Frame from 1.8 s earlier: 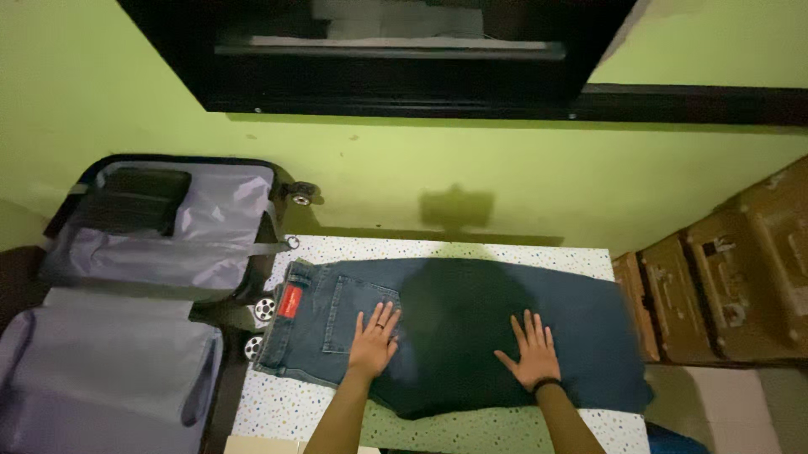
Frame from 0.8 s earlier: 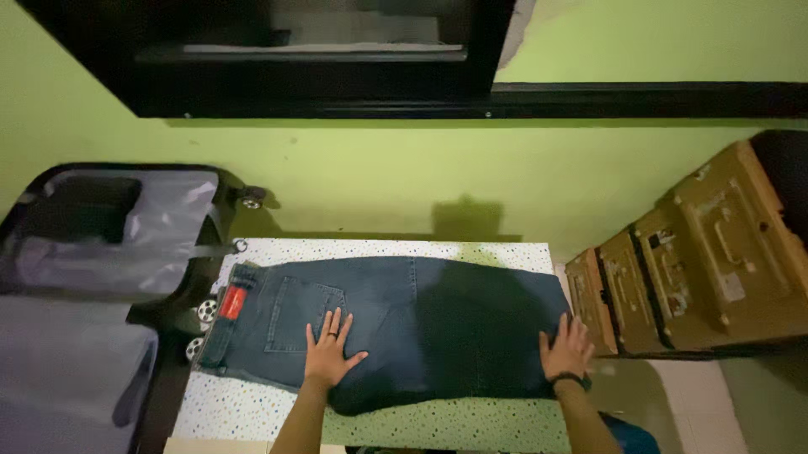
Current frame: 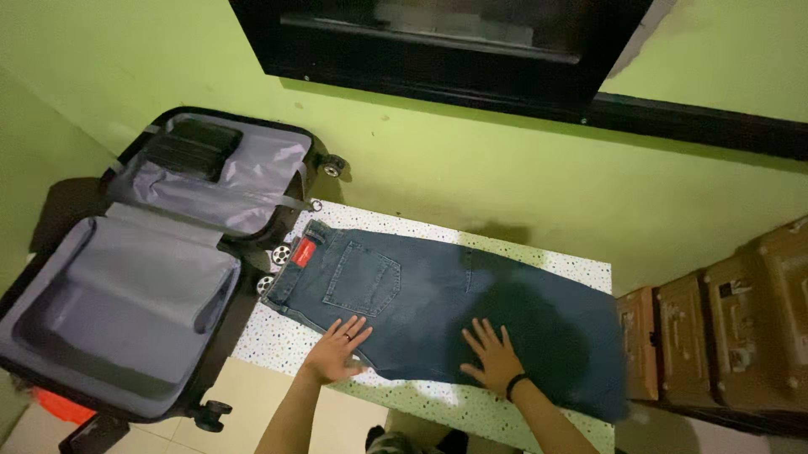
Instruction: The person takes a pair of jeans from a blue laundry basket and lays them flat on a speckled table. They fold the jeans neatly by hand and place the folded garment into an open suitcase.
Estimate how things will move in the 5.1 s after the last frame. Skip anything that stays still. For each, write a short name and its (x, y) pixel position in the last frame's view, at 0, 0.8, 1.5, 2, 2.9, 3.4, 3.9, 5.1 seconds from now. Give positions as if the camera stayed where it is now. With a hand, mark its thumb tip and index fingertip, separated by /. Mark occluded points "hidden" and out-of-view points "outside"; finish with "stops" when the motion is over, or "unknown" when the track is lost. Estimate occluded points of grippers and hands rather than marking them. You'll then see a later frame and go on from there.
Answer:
blue denim jeans: (448, 315) (449, 296) (452, 288) (452, 283) (454, 279) (462, 282) (455, 283) (453, 279)
left hand: (366, 369)/(369, 327) (365, 317)/(368, 311) (373, 284)/(369, 280) (376, 273)/(372, 270) (428, 296)/(429, 266) (422, 296)/(426, 271) (372, 312)/(379, 277) (358, 295)/(370, 267)
right hand: (461, 369)/(465, 331) (475, 353)/(482, 337) (489, 322)/(500, 326) (477, 300)/(492, 303) (470, 299)/(475, 292) (429, 307)/(428, 278) (432, 309)/(428, 284) (429, 303)/(430, 274)

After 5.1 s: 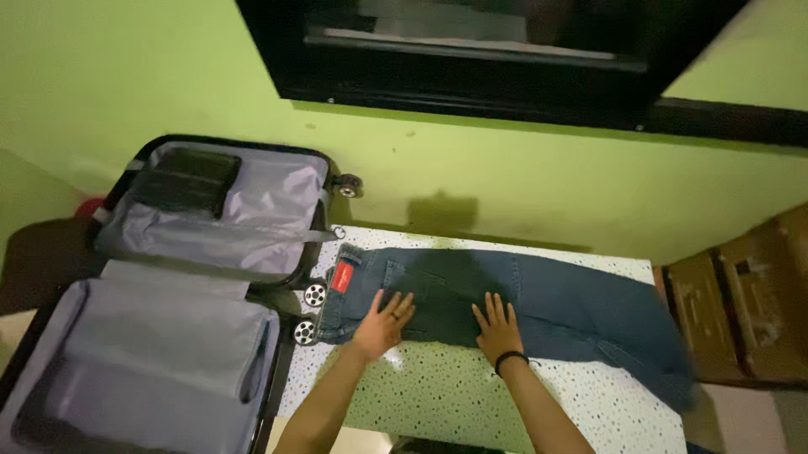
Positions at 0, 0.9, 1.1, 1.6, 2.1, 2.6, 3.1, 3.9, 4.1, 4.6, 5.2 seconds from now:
left hand: (401, 338)/(411, 306) (491, 324)/(487, 294) (497, 314)/(485, 290) (498, 320)/(484, 294) (519, 308)/(512, 305) (565, 313)/(567, 305) (556, 312)/(558, 308) (570, 340)/(592, 313) (557, 347)/(584, 328) (503, 357)/(512, 324) (422, 357)/(429, 324)
right hand: (479, 337)/(475, 305) (556, 334)/(560, 306) (577, 338)/(581, 315) (675, 366)/(684, 342) (721, 350)/(718, 336) (705, 356)/(717, 336) (752, 337)/(745, 323) (693, 331)/(696, 332) (705, 331)/(716, 333) (616, 317)/(628, 291) (484, 373)/(468, 351)

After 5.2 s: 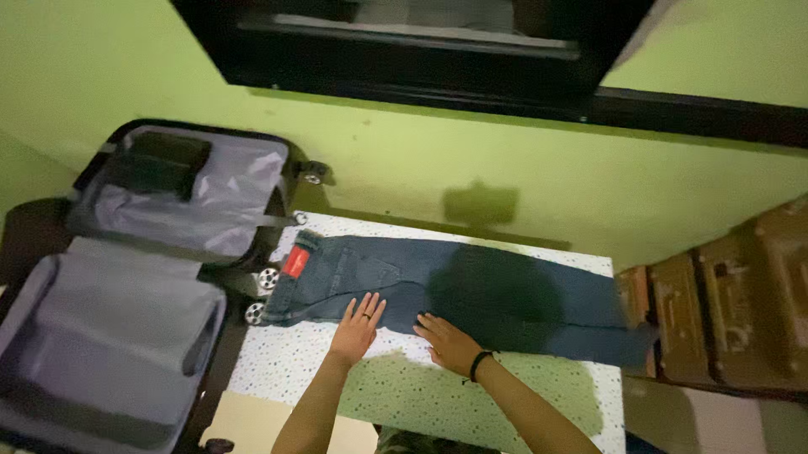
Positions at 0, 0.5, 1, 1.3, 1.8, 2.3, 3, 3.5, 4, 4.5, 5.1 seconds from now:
blue denim jeans: (452, 294) (456, 293) (445, 290) (446, 291) (458, 296) (444, 293) (442, 293) (424, 293) (416, 295) (413, 301) (411, 301)
left hand: (374, 331)/(382, 300) (324, 345)/(323, 329) (296, 338)/(294, 330) (292, 340)/(293, 322) (311, 300)/(306, 293) (310, 285)/(308, 282) (310, 282)/(309, 277) (279, 277)/(274, 271) (255, 279)/(249, 274) (258, 288)/(250, 284) (254, 288)/(249, 285)
right hand: (430, 349)/(416, 328) (389, 338)/(377, 318) (318, 337)/(310, 301) (312, 320)/(306, 294) (331, 281)/(327, 282) (336, 310)/(335, 288) (357, 314)/(358, 285) (372, 316)/(385, 289) (345, 297)/(356, 278) (331, 291)/(335, 277) (345, 248)/(346, 236)

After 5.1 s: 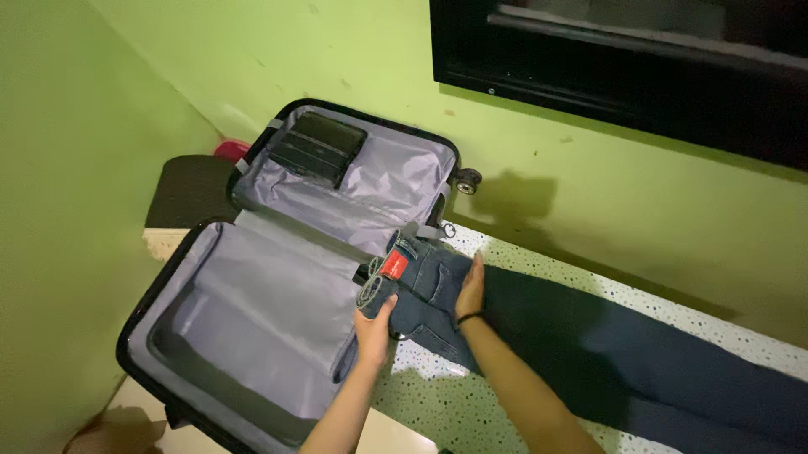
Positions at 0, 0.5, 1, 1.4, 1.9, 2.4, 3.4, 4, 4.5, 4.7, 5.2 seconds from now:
blue denim jeans: (562, 347) (578, 348) (593, 360) (626, 371) (644, 379) (642, 366) (643, 372) (645, 367) (645, 367) (645, 367) (638, 363)
left hand: (393, 298)/(385, 292) (404, 298)/(394, 290) (428, 304)/(412, 296) (481, 326)/(457, 296) (533, 378)/(542, 349) (540, 384)/(555, 347) (501, 341)/(486, 306) (493, 345)/(483, 303) (487, 328)/(480, 298) (480, 315)/(470, 288) (468, 314)/(454, 314)
right hand: (479, 264)/(476, 248) (464, 315)/(467, 298) (490, 330)/(477, 319) (526, 320)/(499, 318) (582, 315)/(536, 318) (547, 338)/(549, 323) (504, 339)/(513, 308) (504, 341)/(511, 310) (510, 377)/(515, 331) (518, 382)/(523, 336) (530, 375)/(540, 340)

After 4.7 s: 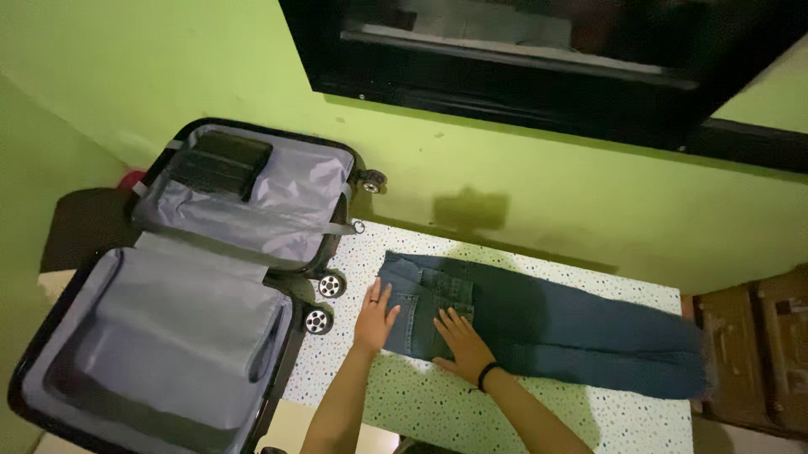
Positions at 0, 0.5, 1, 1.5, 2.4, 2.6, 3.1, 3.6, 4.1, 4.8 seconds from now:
blue denim jeans: (533, 327) (528, 327) (527, 332) (534, 333) (545, 338) (551, 342) (560, 336) (571, 336) stops
left hand: (398, 308)/(387, 284) (388, 308)/(378, 311) (394, 305)/(399, 291) (432, 294)/(438, 287) (433, 301)/(444, 283) (437, 304)/(455, 287) (482, 323)/(479, 298) (519, 337)/(500, 305) (524, 338)/(499, 305) (488, 330)/(481, 306)
right hand: (434, 362)/(436, 320) (445, 354)/(452, 322) (454, 327)/(467, 305) (490, 307)/(475, 307) (469, 321)/(454, 311) (469, 323)/(453, 313) (493, 328)/(480, 317) (520, 334)/(498, 329) (526, 326)/(527, 320) (486, 330)/(496, 303)

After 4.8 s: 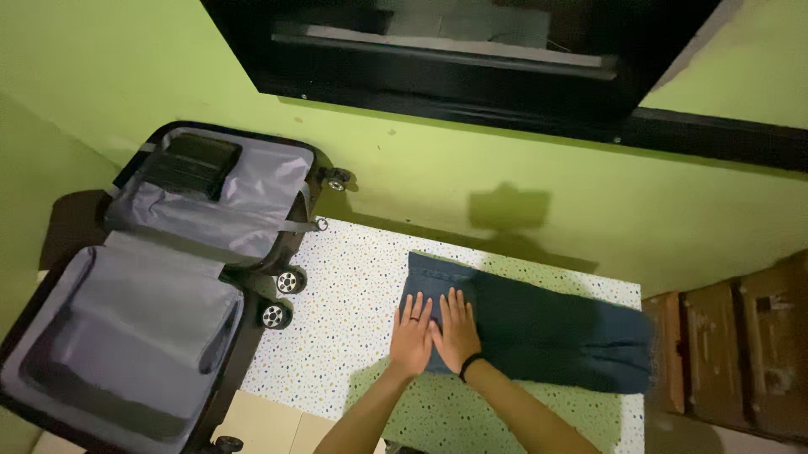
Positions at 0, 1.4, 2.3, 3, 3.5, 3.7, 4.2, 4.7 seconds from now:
blue denim jeans: (518, 328) (518, 328) (515, 339) (507, 337) (473, 329) (453, 324) (423, 324) (422, 326)
left hand: (432, 325)/(428, 300) (435, 292)/(424, 264) (429, 334)/(398, 315) (420, 325)/(399, 313) (391, 321)/(376, 306) (371, 317)/(358, 302) (343, 318)/(325, 303) (340, 303)/(336, 292)
right hand: (432, 324)/(444, 298) (433, 326)/(440, 294) (449, 345)/(458, 318) (442, 344)/(455, 320) (413, 340)/(427, 315) (393, 336)/(406, 311) (371, 342)/(381, 311) (374, 344)/(386, 314)

